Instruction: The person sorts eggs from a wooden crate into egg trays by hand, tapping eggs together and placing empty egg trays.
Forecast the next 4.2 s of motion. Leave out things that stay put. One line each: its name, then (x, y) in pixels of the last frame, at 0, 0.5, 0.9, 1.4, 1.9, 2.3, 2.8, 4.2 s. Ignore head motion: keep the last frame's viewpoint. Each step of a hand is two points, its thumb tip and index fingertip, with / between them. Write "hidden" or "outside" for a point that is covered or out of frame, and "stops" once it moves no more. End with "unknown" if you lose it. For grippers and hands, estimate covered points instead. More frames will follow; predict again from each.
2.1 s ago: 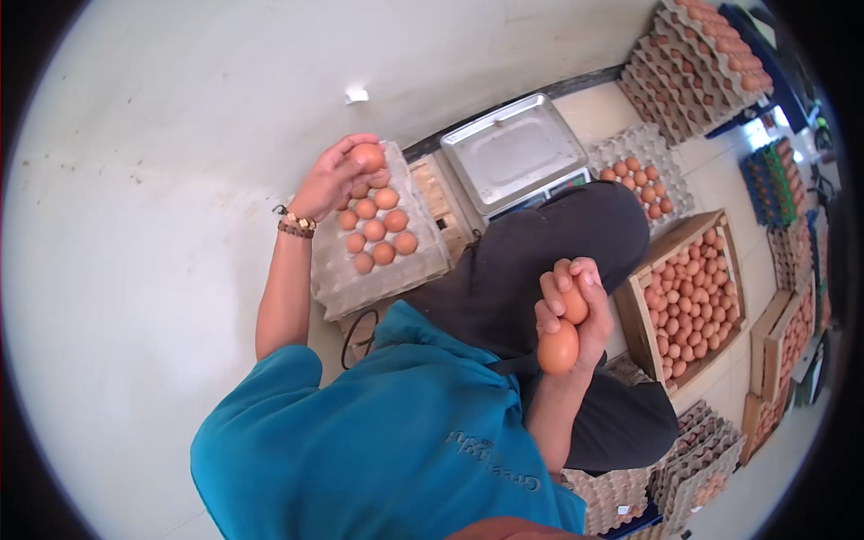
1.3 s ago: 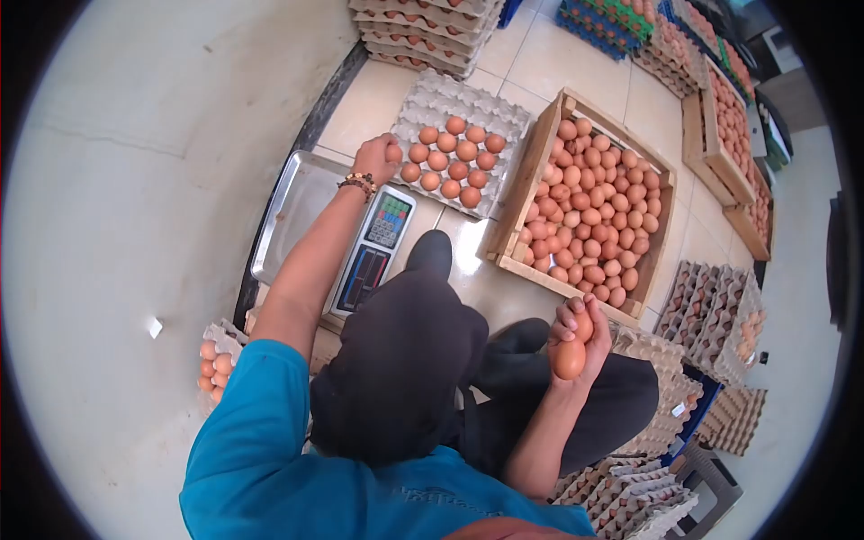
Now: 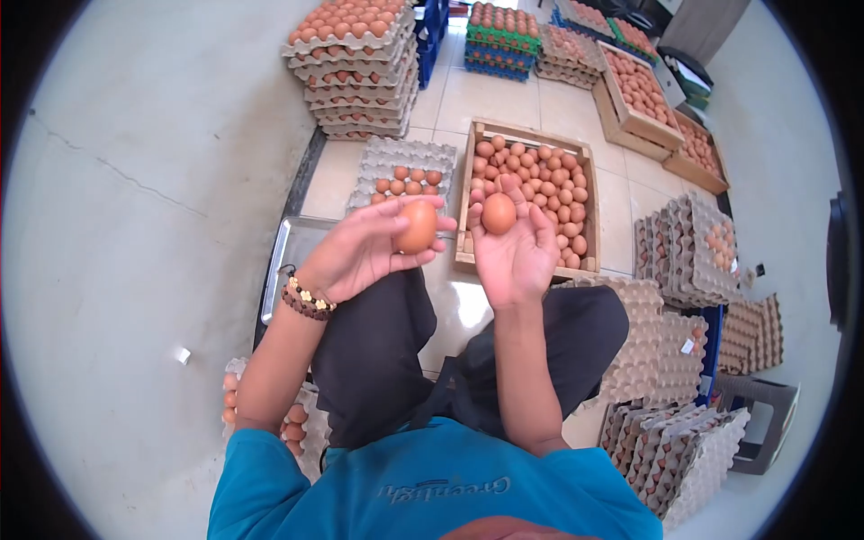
brown egg: (416, 225) (381, 221) (357, 195) stops
brown egg: (498, 213) (456, 236) (451, 245) (444, 248) (417, 242) (313, 257) (317, 268) (311, 248)
left hand: (404, 212)/(439, 204) (359, 196)/(407, 195) (349, 188)/(359, 185) (364, 199)/(361, 187) (415, 253)/(425, 231) (321, 257)/(310, 249) (319, 267)/(303, 253) (354, 217)/(368, 215)
right hand: (535, 206)/(505, 178) (488, 219)/(453, 187) (463, 226)/(445, 229) (454, 239)/(446, 237) (443, 232)/(416, 235) (499, 214)/(494, 211) (515, 210)/(517, 200) (370, 228)/(368, 208)

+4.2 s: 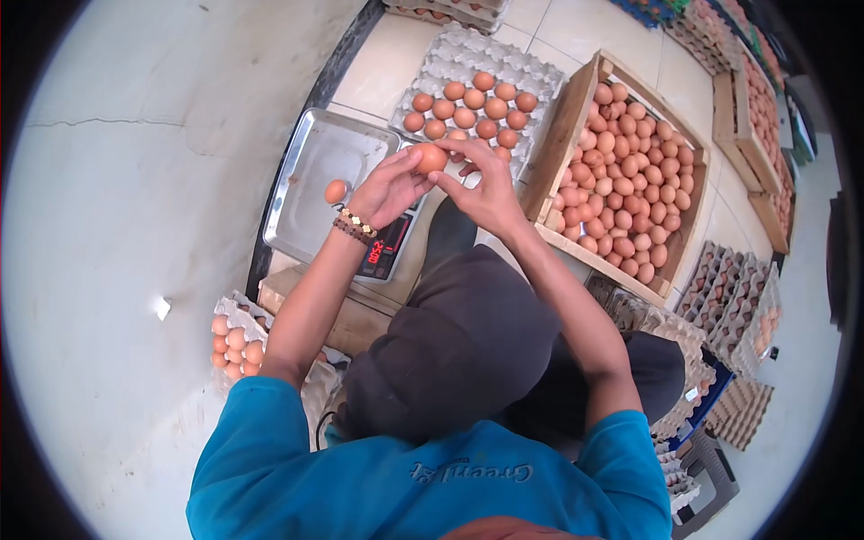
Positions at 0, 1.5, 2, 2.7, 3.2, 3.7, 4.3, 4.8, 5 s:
brown egg: (336, 192) (336, 187) (263, 233) (228, 393) (217, 365) hidden hidden hidden hidden
brown egg: (429, 158) (428, 85) stops
left hand: (414, 148)/(435, 146) (347, 189)/(342, 171) (275, 239)/(264, 216) (237, 390)/(222, 386) (190, 388)/(188, 381) (691, 264)/(705, 199) (621, 264)/(637, 215) (636, 279)/(648, 230) (641, 281)/(652, 231)
right hand: (436, 176)/(440, 143) (508, 142)/(508, 133) (574, 211)/(574, 186) (619, 197)/(615, 196) (714, 187)/(729, 183) (689, 231)/(684, 229) (661, 153)/(688, 141) (666, 143)/(688, 145) (665, 141)/(686, 144)

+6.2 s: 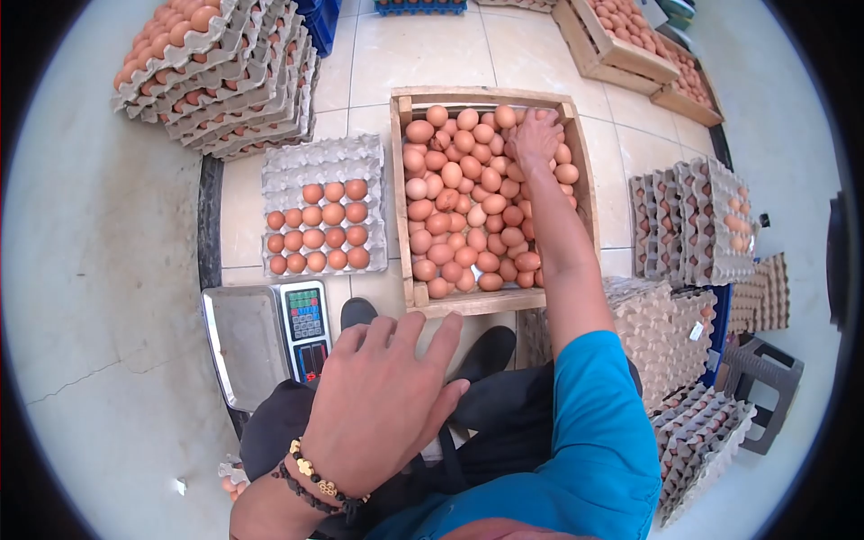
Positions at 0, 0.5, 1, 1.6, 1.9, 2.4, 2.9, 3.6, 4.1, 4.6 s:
pale brown egg: hidden hidden hidden (527, 193) (468, 356) (314, 341) hidden hidden hidden (276, 308)
brown egg: hidden hidden hidden hidden hidden (513, 393) (416, 459) (221, 256) (285, 197) (291, 198)
brown egg: hidden hidden hidden (562, 240) (515, 407) (569, 450) (473, 536) (484, 428) (499, 347) (437, 355)
brown egg: hidden hidden hidden (586, 266) (541, 415) (556, 449) (491, 516) (503, 447) (505, 394) (464, 383)
left hand: (454, 388)/(449, 323) (447, 388)/(440, 325) (451, 393)/(448, 331) (489, 348)/(498, 266) (479, 387)/(512, 331) (291, 339)/(364, 301) (401, 463)/(416, 405) (231, 276)/(218, 233) (290, 209)/(281, 187) (281, 268)/(296, 278)
right hand: (514, 126)/(531, 114) (515, 125)/(533, 115) (524, 129)/(543, 120) (551, 197)/(519, 197) (511, 365)/(469, 351) (606, 403)/(518, 352) (496, 503)/(383, 472) (505, 376)/(464, 406) (520, 300)/(479, 331) (459, 305)/(415, 324)

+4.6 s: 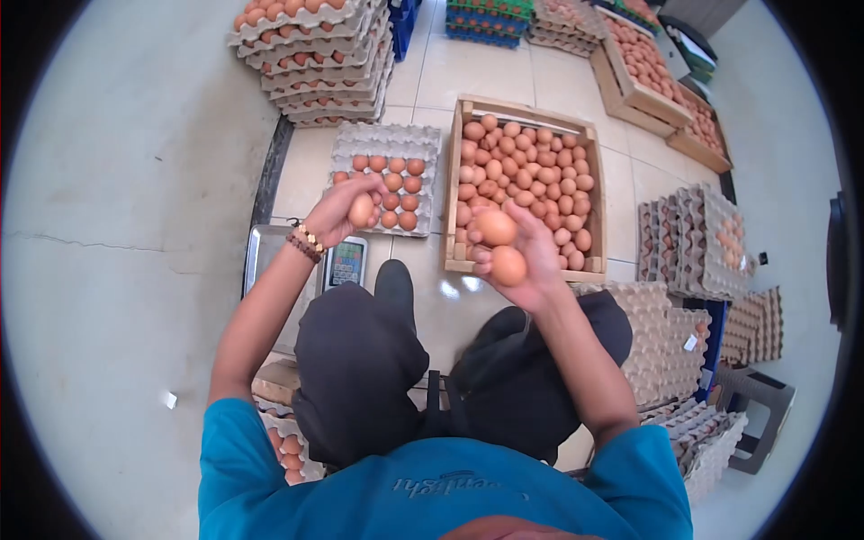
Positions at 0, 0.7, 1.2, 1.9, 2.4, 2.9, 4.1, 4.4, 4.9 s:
pale brown egg: (360, 209) (393, 211) (413, 216) (439, 222) (409, 168) hidden (192, 456) (250, 482) hidden
brown egg: (495, 227) (433, 213) (324, 161) (348, 157) stops
brown egg: (508, 265) (515, 286) (516, 231) (497, 228) (432, 170) (420, 147) hidden hidden hidden
left hand: (376, 178)/(384, 190) (430, 223)/(445, 200) (330, 164)/(324, 153) (475, 246)/(491, 212) (432, 183)/(431, 158) (419, 148)/(419, 144) (201, 461)/(186, 444) (256, 481)/(240, 477) (217, 477)/(218, 471)
right hand: (511, 201)/(480, 212) (530, 214)/(481, 233) (534, 217)/(504, 210) (542, 202)/(491, 205) (543, 213)/(506, 208) (550, 211)/(522, 200) (549, 205)/(525, 199) (537, 203)/(517, 198) (591, 184)/(578, 173)

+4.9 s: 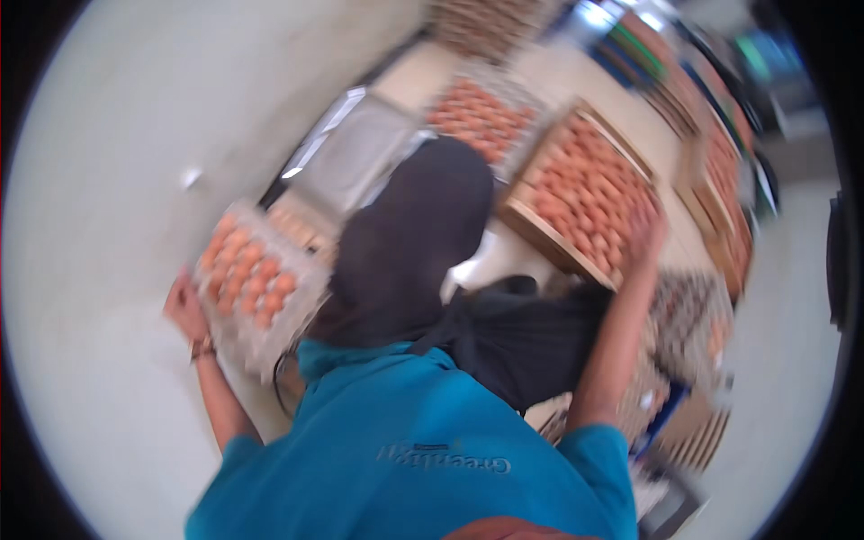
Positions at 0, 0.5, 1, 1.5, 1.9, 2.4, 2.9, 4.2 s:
left hand: (184, 279)/(189, 275) (603, 147)/(609, 131) (589, 190)/(597, 170) (587, 185)/(591, 162) (585, 185)/(589, 162) (590, 191)/(591, 166) (588, 193)/(591, 171) (628, 191)/(652, 178)
right hand: (657, 200)/(648, 191) (625, 220)/(623, 226) (620, 202)/(639, 200) (620, 204)/(636, 200) (622, 204)/(639, 206) (621, 202)/(641, 207) (622, 198)/(643, 207) (664, 201)/(633, 165)

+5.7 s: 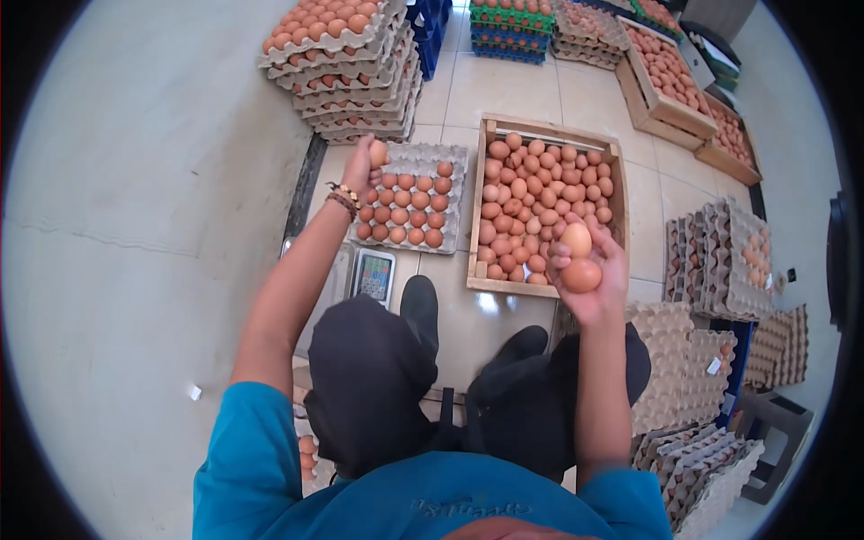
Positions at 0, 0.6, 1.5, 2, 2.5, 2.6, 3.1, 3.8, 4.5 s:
brown egg: (377, 153) (425, 164) hidden hidden hidden hidden hidden hidden hidden
pale brown egg: (576, 240) (548, 236) (484, 215) (447, 235) (408, 335) (295, 393) (237, 474) (241, 480) hidden
brown egg: (581, 275) (552, 267) (527, 275) (525, 241) (438, 334) (322, 398) (242, 464) (284, 482) hidden
left hand: (372, 132)/(383, 150) (427, 163)/(422, 156) (482, 239)/(489, 202) (496, 253)/(491, 232) (440, 362)/(433, 315) (347, 422)/(317, 368) (247, 463)/(235, 459) (226, 478)/(234, 465) (245, 446)/(242, 447)
right hand: (592, 226)/(571, 212) (564, 222)/(542, 214) (545, 221)/(507, 229) (550, 221)/(520, 221) (488, 280)/(458, 279) (477, 301)/(444, 303) (520, 245)/(499, 239) (537, 226)/(513, 227) (608, 194)/(591, 189)

